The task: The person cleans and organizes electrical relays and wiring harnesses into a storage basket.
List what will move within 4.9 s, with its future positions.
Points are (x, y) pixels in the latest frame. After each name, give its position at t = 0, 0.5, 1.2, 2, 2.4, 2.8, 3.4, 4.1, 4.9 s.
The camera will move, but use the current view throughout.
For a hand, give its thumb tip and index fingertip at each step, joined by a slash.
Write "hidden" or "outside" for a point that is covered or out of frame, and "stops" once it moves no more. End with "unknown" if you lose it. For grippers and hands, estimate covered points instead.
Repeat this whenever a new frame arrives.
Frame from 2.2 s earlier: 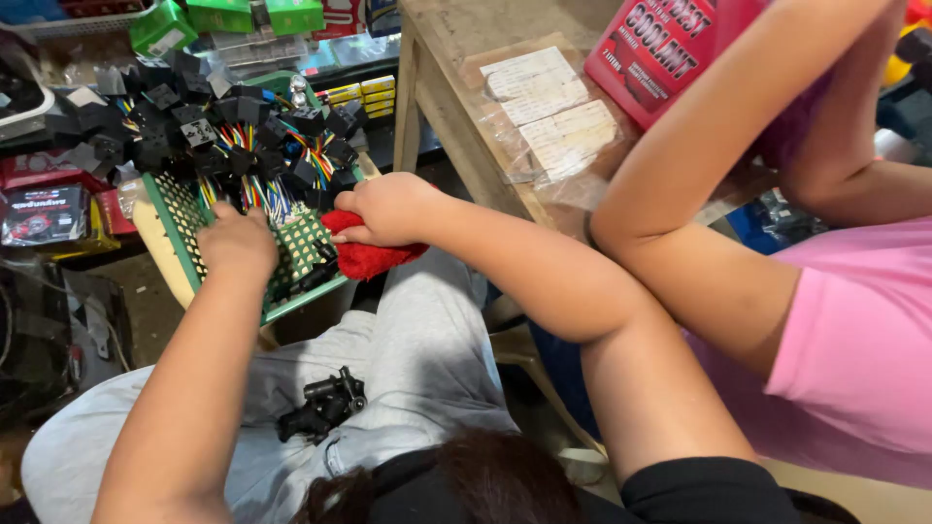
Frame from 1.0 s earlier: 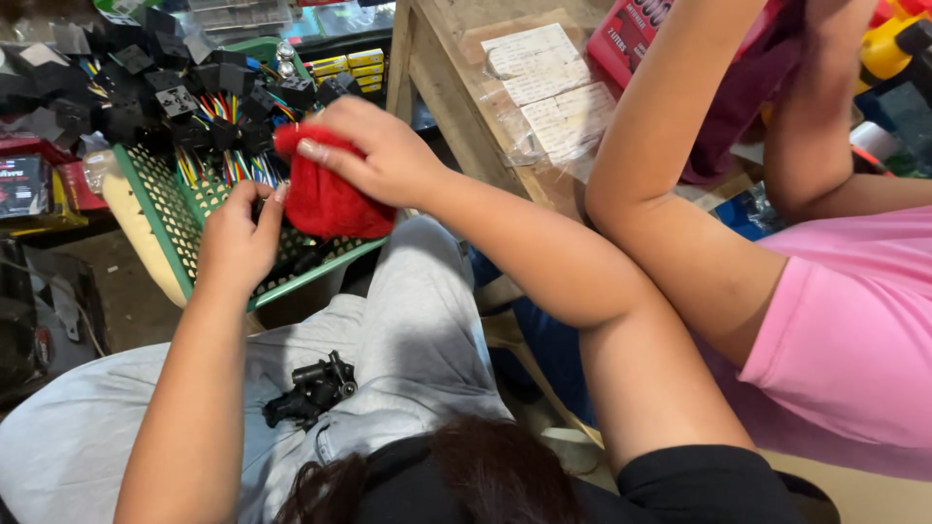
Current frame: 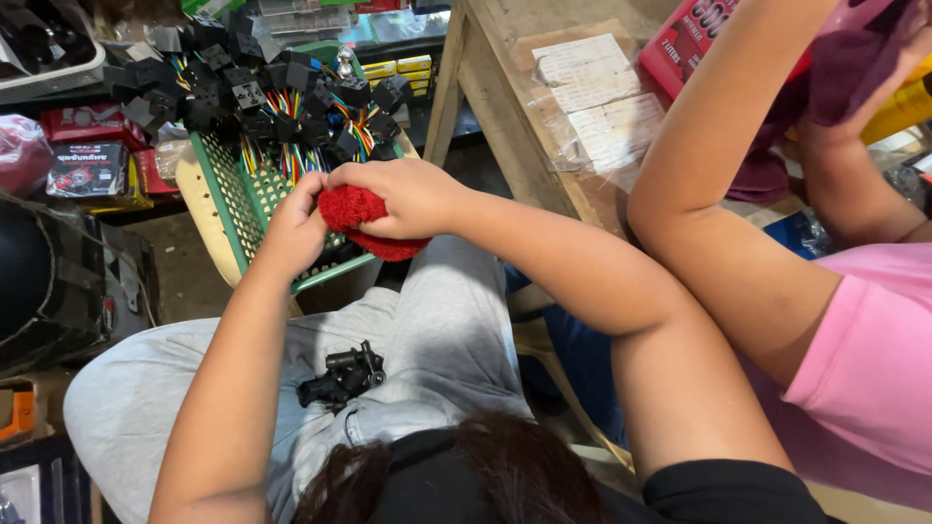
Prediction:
red cloth: (364, 217) (366, 169) (391, 142) (393, 259) (406, 212) (417, 170) (403, 194) (403, 195) (387, 220)
black spark plug cap: (289, 191) (274, 188) (335, 243) (325, 271) (280, 183) (298, 204) (347, 199) (356, 193) (343, 202)
left hand: (342, 199)/(342, 192) (300, 169)/(287, 182) (323, 182)/(338, 204) (366, 196)/(377, 219) (224, 137)/(256, 155) (240, 165)/(290, 177) (373, 204)/(308, 127) (373, 198)/(346, 173) (369, 217)/(362, 202)
right hand: (363, 229)/(332, 185) (371, 124)/(380, 112) (433, 73)/(433, 77) (399, 255)/(366, 245) (417, 164)/(383, 152) (433, 111)/(402, 108) (382, 185)/(364, 166) (387, 150)/(371, 151) (381, 206)/(362, 171)

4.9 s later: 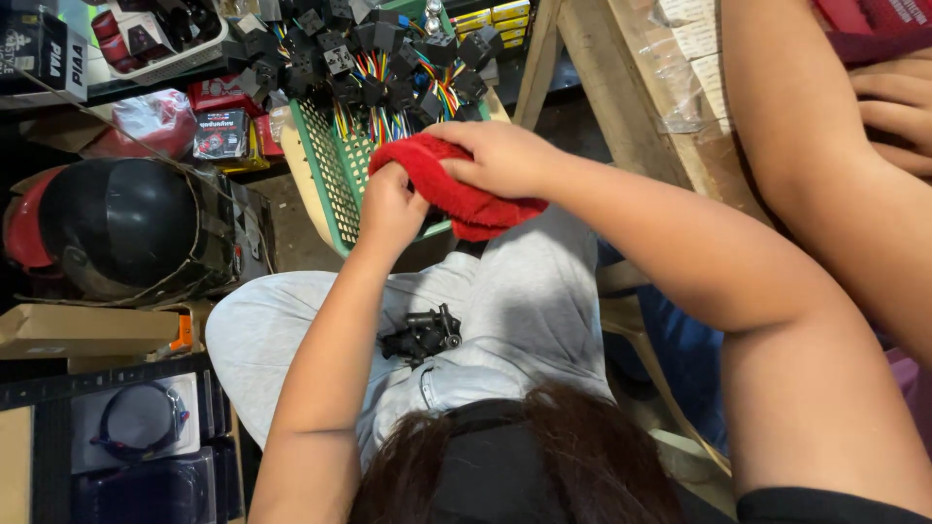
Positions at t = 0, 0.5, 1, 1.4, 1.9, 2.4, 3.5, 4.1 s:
red cloth: (451, 185) (460, 181) (453, 176) (463, 181) (452, 161) (476, 181) (471, 192) (456, 186)
black spark plug cap: (409, 167) (402, 173) (392, 153) (390, 156) hidden hidden hidden hidden
left hand: (435, 181)/(429, 165) (429, 175)/(410, 152) (414, 161)/(399, 140) (410, 157)/(401, 136) (178, 204)/(87, 194) (143, 248)/(91, 255) (211, 233)/(108, 268) (407, 149)/(404, 152)
right hand: (445, 170)/(426, 133) (444, 153)/(426, 147) (437, 152)/(411, 141) (444, 148)/(431, 133) (434, 133)/(428, 115) (457, 155)/(453, 135) (449, 160)/(442, 145) (443, 142)/(443, 127)

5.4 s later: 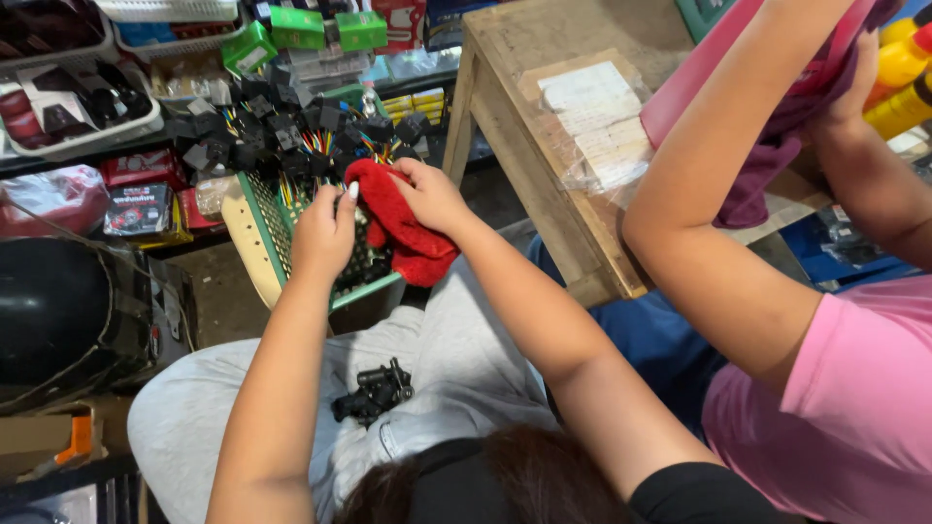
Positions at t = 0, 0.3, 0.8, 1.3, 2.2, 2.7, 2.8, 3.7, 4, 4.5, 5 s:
red cloth: (400, 221) (379, 225) (382, 238) (377, 229) (381, 220) (384, 211) (384, 209) (378, 217) (380, 216) (378, 216) (364, 204)
black spark plug cap: hidden hidden hidden hidden (321, 193) (316, 176) (296, 173) (332, 197) (333, 190) (323, 181) (362, 315)
left hand: (352, 196)/(344, 201) (319, 188)/(327, 191) (323, 190)/(333, 195) (318, 184)/(329, 196) (331, 177)/(326, 188) (317, 171)/(313, 166) (291, 167)/(293, 169) (339, 185)/(343, 183) (342, 187)/(342, 177) (325, 183)/(322, 168) (391, 360)/(367, 369)
right hand: (388, 179)/(385, 176) (351, 187)/(351, 173) (350, 215)/(370, 202) (347, 197)/(361, 188) (352, 174)/(362, 173) (388, 142)/(364, 157) (394, 139)/(370, 149) (347, 173)/(347, 171) (341, 187)/(350, 160) (349, 178)/(352, 155) (368, 167)/(359, 156)

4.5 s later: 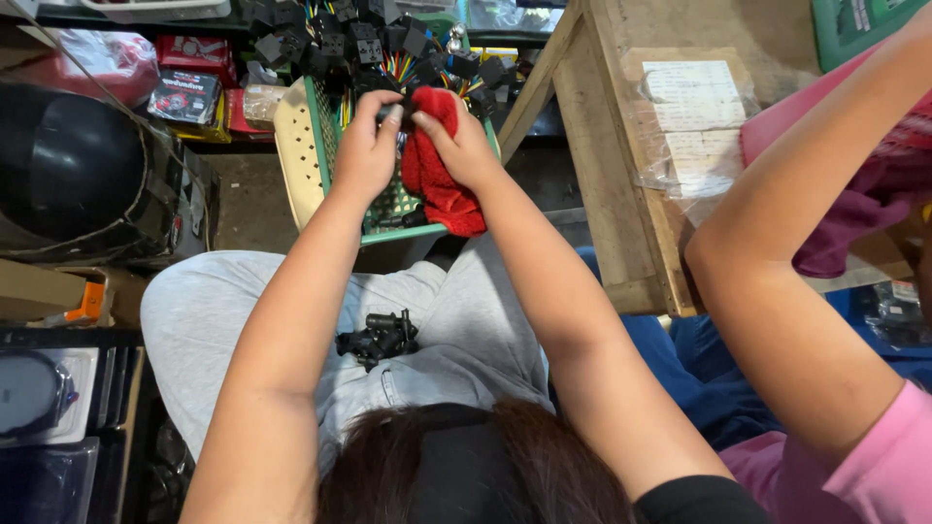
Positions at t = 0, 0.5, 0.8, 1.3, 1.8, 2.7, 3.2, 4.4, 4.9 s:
red cloth: (437, 164) (426, 149) (425, 145) (423, 147) (421, 146) (469, 141) (462, 141) stops
black spark plug cap: (393, 114) (391, 260) (391, 331) (393, 331) (391, 329) hidden hidden hidden hidden
black spark plug cap: (403, 220) (403, 220) (403, 220) (403, 220) (403, 220) hidden hidden hidden (427, 193)
left hand: (395, 116)/(395, 99) (416, 310)/(391, 312) (395, 343)/(383, 343) (408, 361)/(376, 346) (410, 375)/(389, 356) (427, 170)/(417, 170) (440, 217)/(439, 204) (434, 218)/(427, 187) (434, 203)/(425, 187)
right hand: (421, 117)/(428, 95) (443, 111)/(434, 98) (441, 102)/(431, 102) (437, 101)/(427, 111) (435, 101)/(427, 112) (540, 92)/(521, 68) (514, 82)/(508, 66) (500, 81)/(483, 85) (498, 86)/(483, 85)

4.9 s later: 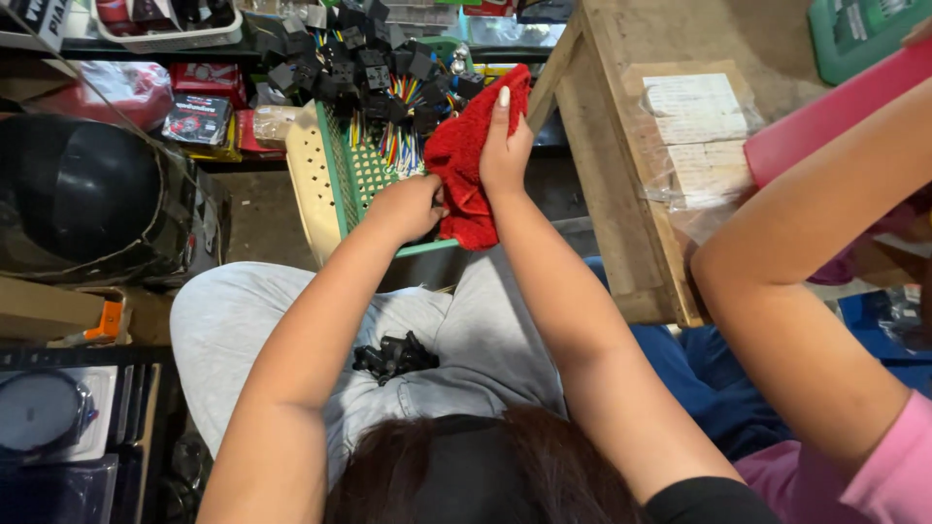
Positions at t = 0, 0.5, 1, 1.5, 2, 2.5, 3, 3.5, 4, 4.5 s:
red cloth: (466, 157) (466, 158) (459, 157) (442, 168) (445, 173) (445, 177) (441, 169) (443, 172) (442, 170) (434, 173)
black spark plug cap: (437, 204) (437, 202) (403, 148) (391, 137) (400, 140) (400, 145) (398, 149) (400, 149) (401, 138) (400, 160)
left hand: (444, 213)/(435, 197) (444, 214)/(436, 196) (399, 128)/(394, 125) (404, 128)/(398, 116) (404, 132)/(403, 125) (402, 135)/(402, 132) (400, 140)/(400, 133) (402, 133)/(400, 128) (383, 118)/(382, 126) (398, 126)/(406, 139)
right hand: (504, 99)/(489, 98) (502, 98)/(485, 103) (489, 105)/(471, 123) (412, 156)/(420, 125) (429, 148)/(420, 124) (426, 157)/(419, 136) (422, 161)/(415, 131) (413, 155)/(435, 115) (437, 129)/(437, 112) (414, 151)/(410, 132)

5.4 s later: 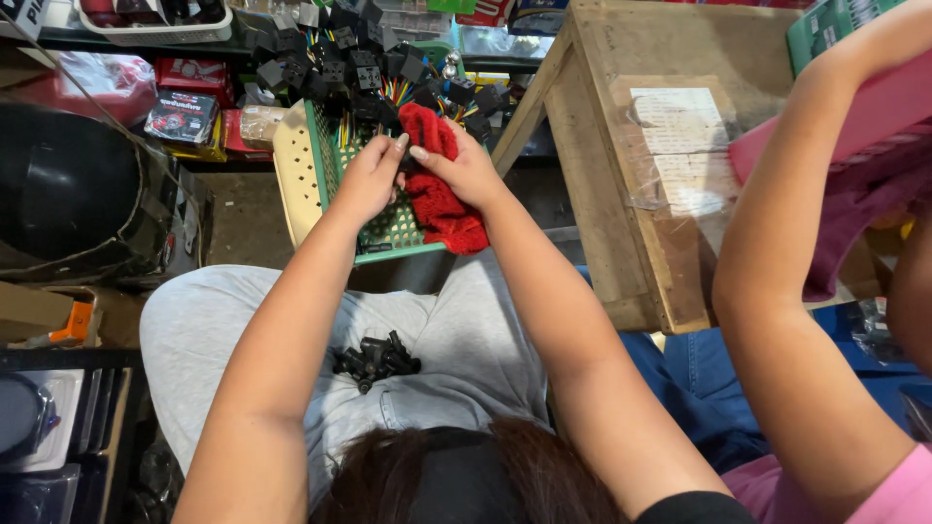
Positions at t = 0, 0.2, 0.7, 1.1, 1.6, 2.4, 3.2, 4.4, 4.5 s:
black spark plug cap: (403, 164) (397, 171) (392, 156) (384, 141) (383, 150) (385, 157) (399, 160) (413, 164) (408, 178)
left hand: (404, 141)/(405, 160) (391, 142)/(402, 144) (389, 131)/(388, 139) (381, 126)/(380, 125) (394, 133)/(391, 128) (394, 137)/(392, 132) (405, 148)/(405, 141) (403, 140)/(402, 159) (402, 144)/(395, 163)
right hand: (416, 154)/(418, 124) (408, 181)/(399, 150) (414, 171)/(408, 147) (429, 162)/(410, 138) (412, 158)/(411, 143) (411, 152)/(422, 120) (427, 127)/(422, 120) (420, 133)/(412, 131) (417, 138)/(411, 138)

